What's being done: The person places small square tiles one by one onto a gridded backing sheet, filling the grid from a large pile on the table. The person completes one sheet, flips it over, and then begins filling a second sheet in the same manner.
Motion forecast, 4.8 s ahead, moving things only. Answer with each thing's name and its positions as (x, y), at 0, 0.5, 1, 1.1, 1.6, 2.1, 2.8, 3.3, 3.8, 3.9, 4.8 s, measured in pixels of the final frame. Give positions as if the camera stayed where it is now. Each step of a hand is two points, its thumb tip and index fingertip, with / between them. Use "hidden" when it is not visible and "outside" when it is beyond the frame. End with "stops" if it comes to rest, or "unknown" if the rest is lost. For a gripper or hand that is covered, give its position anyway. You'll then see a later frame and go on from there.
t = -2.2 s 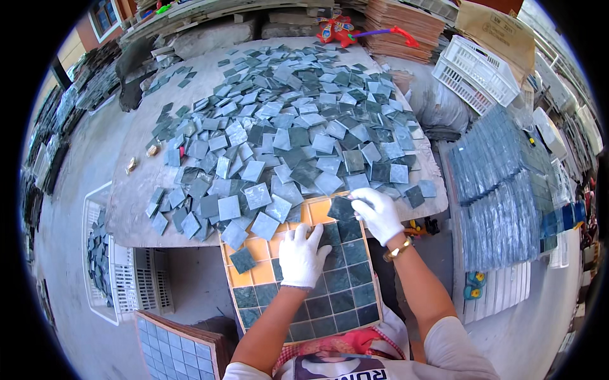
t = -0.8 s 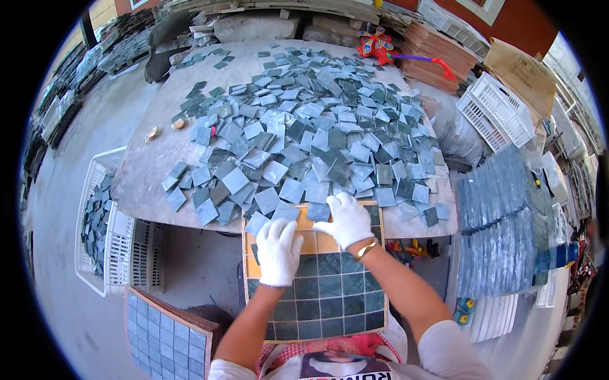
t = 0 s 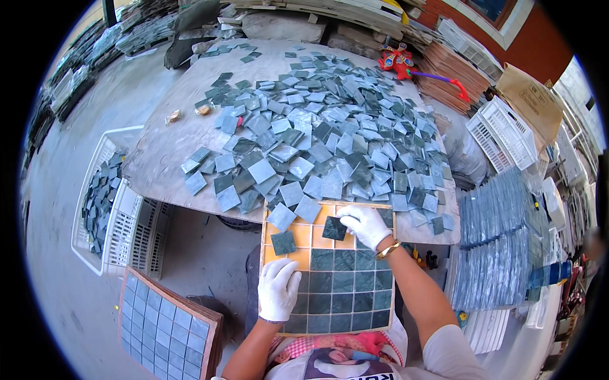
dark green square tile: (283, 243) (288, 243) (285, 258) (284, 266) (272, 259) (273, 259) (268, 259) (268, 259) (268, 259) (268, 259) (276, 256)
dark green square tile: (334, 228) (324, 237) (322, 238) (322, 238) (324, 236) (326, 235) (324, 234) (296, 261) hidden hidden hidden
gray-green square tile: (307, 209) (307, 209) (318, 211) (311, 225) (303, 234) stops
gray-green square tile: (281, 217) (281, 217) (281, 217) (281, 217) (281, 217) (281, 217) (281, 217) (281, 217) (289, 203) (292, 207) (297, 257)
left hand: (297, 274)/(295, 266) (290, 265)/(281, 240) (290, 271)/(284, 245) (289, 278)/(284, 252) (277, 270)/(272, 244) (273, 268)/(273, 248) (317, 257)/(313, 228) (291, 265)/(292, 255) (148, 229)/(142, 216) (200, 240)/(198, 229) (275, 263)/(271, 244)
right hand: (341, 219)/(337, 218) (326, 234)/(330, 219) (324, 209)/(319, 199) (320, 219)/(312, 211) (306, 245)/(306, 223) (326, 241)/(330, 227) (325, 239)/(330, 224) (314, 240)/(317, 239) (273, 220)/(291, 201) (282, 221)/(302, 200) (301, 262)/(303, 248)

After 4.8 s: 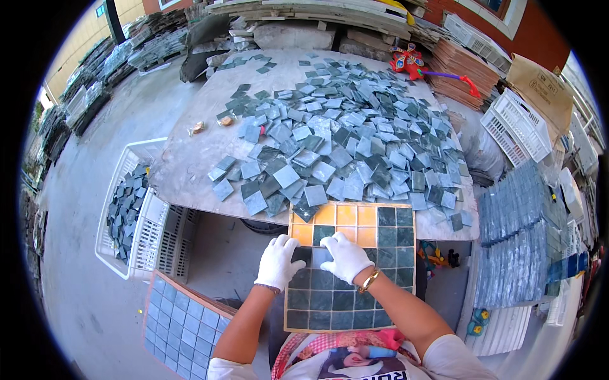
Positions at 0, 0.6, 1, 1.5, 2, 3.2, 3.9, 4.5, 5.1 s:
dark green square tile: (302, 256) (287, 255) (211, 250) hidden hidden hidden hidden hidden hidden
dark green square tile: (304, 209) (304, 209) (304, 209) (304, 209) (274, 222) (307, 231) (306, 212) stops
gray-green square tile: (315, 195) (315, 195) (315, 195) (316, 190) (319, 230) hidden (301, 255) stops
gray-green square tile: hidden hidden hidden hidden (287, 176) (287, 176) (354, 208) (325, 264) (310, 274)
left hand: (301, 263)/(297, 245) (278, 255)/(279, 249) (196, 251)/(204, 249) (306, 221)/(293, 199) (279, 234)/(267, 216) (310, 242)/(303, 221) (305, 225)/(299, 202) (313, 253)/(319, 251) (299, 270)/(299, 264)
right hand: (325, 261)/(327, 248) (323, 259)/(325, 246) (333, 264)/(333, 249) (312, 196)/(318, 183) (317, 215)/(316, 215) (290, 196)/(303, 175) (371, 205)/(349, 204) (336, 257)/(330, 260) (337, 262)/(331, 262)

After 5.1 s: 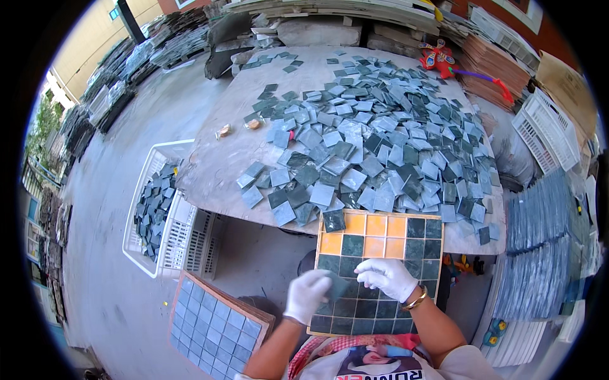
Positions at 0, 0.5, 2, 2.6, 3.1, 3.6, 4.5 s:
dark green square tile: (333, 220) (333, 220) (333, 220) (333, 224) (330, 239) (329, 234) (329, 224)
gray-green square tile: (335, 285) (287, 280) hidden hidden hidden hidden hidden
left hand: (324, 280)/(325, 273) (286, 291)/(276, 267) (198, 253)/(194, 244) (308, 254)/(309, 246) (319, 260)/(318, 248) (331, 201)/(314, 190) (321, 271)/(318, 247)
right hand: (362, 275)/(357, 274) (337, 290)/(338, 266) (365, 291)/(370, 268) (339, 236)/(339, 213) (335, 247)/(336, 226) (331, 218)/(343, 201) (335, 229)/(332, 218)

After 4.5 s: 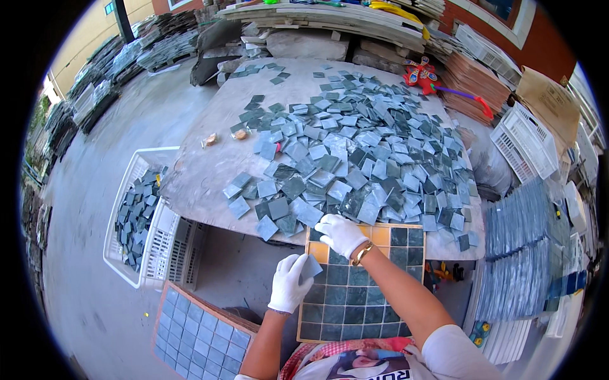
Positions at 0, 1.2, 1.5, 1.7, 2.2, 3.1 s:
gray-green square tile: (309, 268) (320, 252) hidden hidden hidden (314, 251)
dark green square tile: (351, 204) (348, 205) (343, 235) stops
gray-green square tile: hidden hidden hidden hidden (379, 205) (356, 253)
left hand: (309, 279)/(305, 256) (322, 264)/(323, 239) (324, 271)/(325, 244) (334, 277)/(325, 247) (349, 248)/(338, 219) (343, 295)/(337, 270)
right hand: (321, 239)/(319, 228) (345, 218)/(349, 198) (343, 248)/(343, 221) (342, 244)/(345, 225) (367, 223)/(373, 202) (359, 248)/(357, 241)

